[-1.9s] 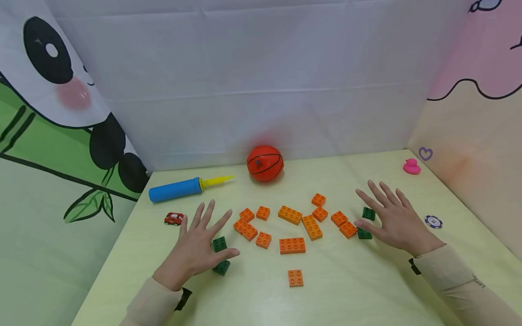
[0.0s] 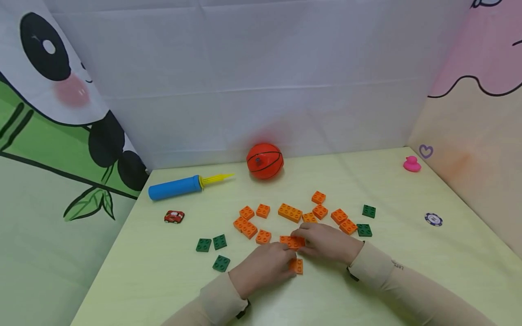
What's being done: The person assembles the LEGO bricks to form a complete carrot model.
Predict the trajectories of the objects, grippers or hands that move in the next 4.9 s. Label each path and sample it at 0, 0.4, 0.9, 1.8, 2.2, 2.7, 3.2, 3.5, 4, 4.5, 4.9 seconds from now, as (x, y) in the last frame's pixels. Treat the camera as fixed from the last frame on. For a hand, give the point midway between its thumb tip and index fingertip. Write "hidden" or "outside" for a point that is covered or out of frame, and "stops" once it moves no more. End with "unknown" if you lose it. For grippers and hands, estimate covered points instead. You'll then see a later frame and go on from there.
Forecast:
long orange brick: (292, 243) (295, 243) (294, 260) stops
long yellow-orange brick: (309, 219) (309, 219) (309, 219) (309, 219) (309, 219) (309, 219) (309, 219) (312, 224) (315, 228) (313, 241) (311, 255)
right hand: (287, 244) (289, 247) (289, 261) (292, 266) (293, 264) (293, 263) (302, 228) (303, 229) (307, 234) (300, 242) (298, 255)

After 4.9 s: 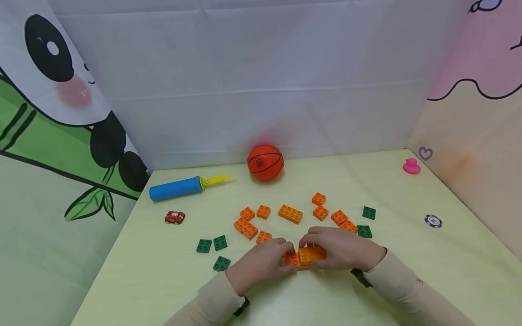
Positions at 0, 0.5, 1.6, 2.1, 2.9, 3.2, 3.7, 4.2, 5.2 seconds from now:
long yellow-orange brick: (290, 214) (290, 214) (294, 216) (288, 223) (277, 255) (279, 254) (282, 254) stops
left hand: (287, 263) (288, 263) (285, 215) (279, 225) (274, 256) (276, 255) (282, 254) stops
right hand: (299, 256) (296, 259) (293, 256) (293, 256) (293, 254) (293, 254) (293, 254) (293, 254) (336, 229)

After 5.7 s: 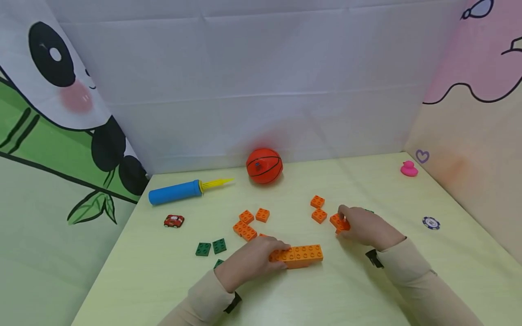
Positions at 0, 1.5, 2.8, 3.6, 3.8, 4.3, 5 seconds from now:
small orange square brick: (343, 225) (315, 247) (319, 243) stops
small orange square brick: (335, 219) (335, 219) (338, 219) (315, 221) (304, 237) (306, 243) (305, 243)
right hand: (331, 229) (305, 252) (325, 216) (305, 220) (294, 235) (294, 240) (294, 241)

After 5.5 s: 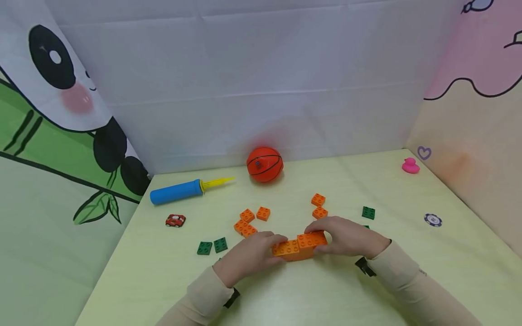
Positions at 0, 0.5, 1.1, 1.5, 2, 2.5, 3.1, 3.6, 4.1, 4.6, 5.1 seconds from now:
small orange square brick: hidden (264, 241) (269, 230) (286, 236) stops
small orange square brick: (250, 231) (250, 231) (250, 231) (250, 231) (250, 231) (250, 231) (250, 233) (250, 235) (252, 236) (265, 234) (277, 241)
left hand: (278, 251) (260, 241) (267, 231) (284, 237) (286, 238) (286, 240) (273, 238) (247, 235) (249, 234) (263, 232) (272, 238)

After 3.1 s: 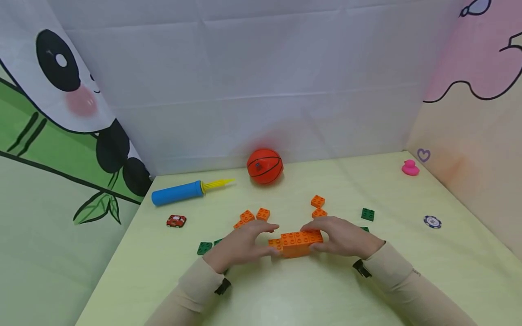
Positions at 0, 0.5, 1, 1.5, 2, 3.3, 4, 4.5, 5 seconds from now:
small orange square brick: (249, 234) (249, 235) (251, 236) (264, 234) (275, 241) stops
small orange square brick: (319, 214) (319, 214) (319, 214) (319, 214) (319, 214) (319, 217) (324, 215) (311, 232) (311, 232)
left hand: (272, 239) (247, 235) (249, 235) (262, 232) (271, 239) (276, 240) stops

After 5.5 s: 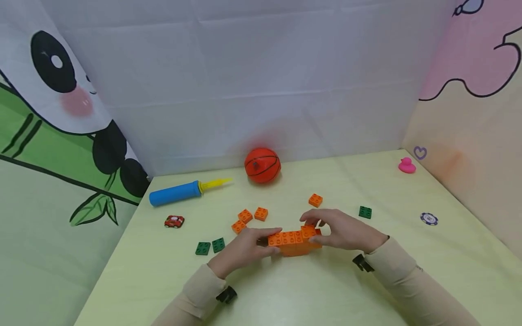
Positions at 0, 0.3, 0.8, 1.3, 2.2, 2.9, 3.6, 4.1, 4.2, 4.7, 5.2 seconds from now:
small orange square brick: (316, 200) (315, 200) (315, 201) (299, 210) (294, 233) stops
small orange square brick: (239, 227) (239, 227) (239, 227) (239, 227) (239, 227) (239, 227) (240, 228) (240, 227) (239, 227) (273, 227) (281, 231)
left hand: (275, 238) (274, 240) (275, 240) (275, 240) (276, 240) (275, 239) (236, 219) (235, 229) (237, 228) (268, 227) (277, 230)
right hand: (297, 230) (299, 211) (305, 201) (291, 208) (284, 227) (287, 225) stops

